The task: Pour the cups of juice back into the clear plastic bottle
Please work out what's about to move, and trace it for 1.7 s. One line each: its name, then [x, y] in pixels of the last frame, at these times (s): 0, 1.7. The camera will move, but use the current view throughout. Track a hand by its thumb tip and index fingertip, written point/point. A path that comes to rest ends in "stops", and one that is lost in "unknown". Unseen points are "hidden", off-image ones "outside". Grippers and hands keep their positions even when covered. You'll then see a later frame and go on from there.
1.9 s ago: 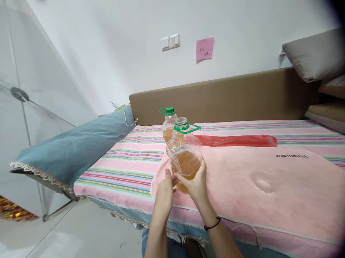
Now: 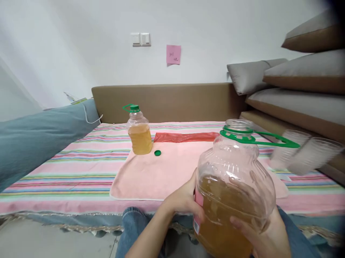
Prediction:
large uncapped clear plastic juice bottle: [233, 196] [289, 216]
left hand: [223, 236]/[220, 166] [277, 229]/[262, 191]
right hand: [230, 210]/[247, 176] [303, 209]/[284, 191]

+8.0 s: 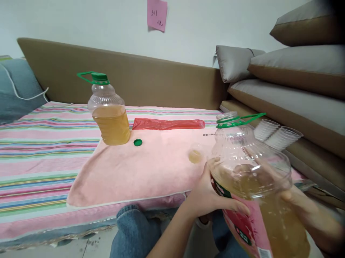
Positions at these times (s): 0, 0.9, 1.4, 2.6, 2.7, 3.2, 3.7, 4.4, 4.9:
large uncapped clear plastic juice bottle: [258, 195] [128, 142] [104, 143] [101, 140] stops
small clear plastic cup: [196, 154] [196, 154] [196, 154] [196, 154] [195, 153] [207, 141] [218, 127] [230, 121] [227, 124]
left hand: [258, 217]/[228, 156] [117, 167]/[96, 158] [111, 165]/[90, 161] [198, 160]/[186, 148] [200, 159]/[188, 146] [213, 142]/[204, 136] [222, 130]/[216, 124] [236, 120]/[232, 117] [268, 141]/[262, 127]
right hand: [274, 186]/[250, 158] [121, 158]/[145, 127] [96, 158]/[123, 127] [215, 149]/[212, 150] [213, 150]/[208, 152] [223, 151]/[218, 148] [222, 162]/[220, 154] [241, 146]/[236, 143] [267, 141]/[268, 140]

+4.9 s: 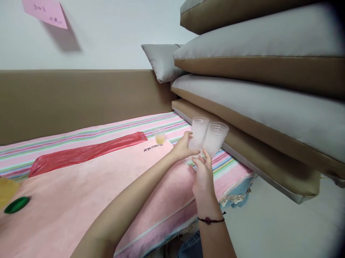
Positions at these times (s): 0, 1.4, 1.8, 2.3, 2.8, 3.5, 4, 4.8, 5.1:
small clear plastic cup: [160, 137] [160, 137] [160, 137] [160, 137] [157, 135] [117, 170] [127, 173] [133, 175] [134, 175]
small clear plastic cup: hidden [172, 140] [150, 178] [154, 181] stops
left hand: [200, 153]/[194, 135] [174, 147]/[156, 125] [150, 190]/[140, 161] [159, 141]/[153, 136] [164, 136]/[156, 130] [129, 175]/[129, 154] [133, 183]/[137, 161] [132, 185]/[139, 162] [132, 185]/[140, 162]
right hand: [193, 157]/[202, 149] [196, 156]/[206, 151] [180, 158]/[192, 152] [173, 159]/[184, 153] [171, 158]/[182, 152] [166, 164]/[177, 157] stops

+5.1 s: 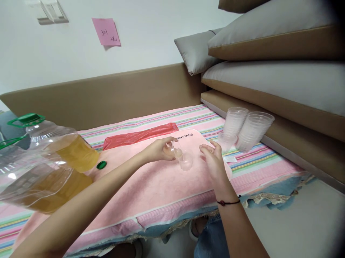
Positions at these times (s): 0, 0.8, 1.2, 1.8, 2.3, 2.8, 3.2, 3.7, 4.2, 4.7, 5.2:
large uncapped clear plastic juice bottle: [39, 182] [39, 182] [39, 182] [39, 182] [39, 182] [39, 182] [39, 182] outside outside outside outside
small clear plastic cup: [173, 152] [175, 152] [170, 148] [172, 130] [188, 127] [189, 127] [187, 132] stops
left hand: [173, 159]/[178, 143] [173, 159]/[178, 143] [177, 153]/[176, 139] [178, 131]/[172, 122] [193, 128]/[185, 120] [193, 126]/[183, 119] [157, 144]/[154, 137] [17, 217]/outside outside/[9, 207] outside/[3, 206] outside/[34, 196]
right hand: [200, 145]/[209, 141] [200, 145]/[209, 141] [200, 145]/[209, 141] [202, 145]/[210, 141] [204, 140]/[211, 138] [201, 140]/[209, 137] [198, 140]/[209, 133] [99, 200]/[105, 176] unknown

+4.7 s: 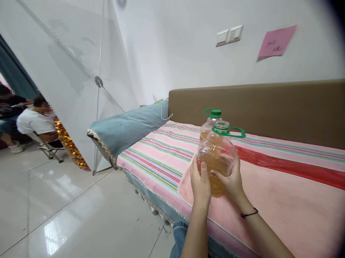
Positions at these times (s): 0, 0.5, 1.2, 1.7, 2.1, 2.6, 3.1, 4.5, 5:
large uncapped clear plastic juice bottle: [217, 161] outside hidden hidden hidden hidden hidden hidden hidden
left hand: [202, 161]/[200, 153] [267, 196]/[266, 170] unknown
right hand: [210, 169]/[233, 146] [320, 231]/outside unknown

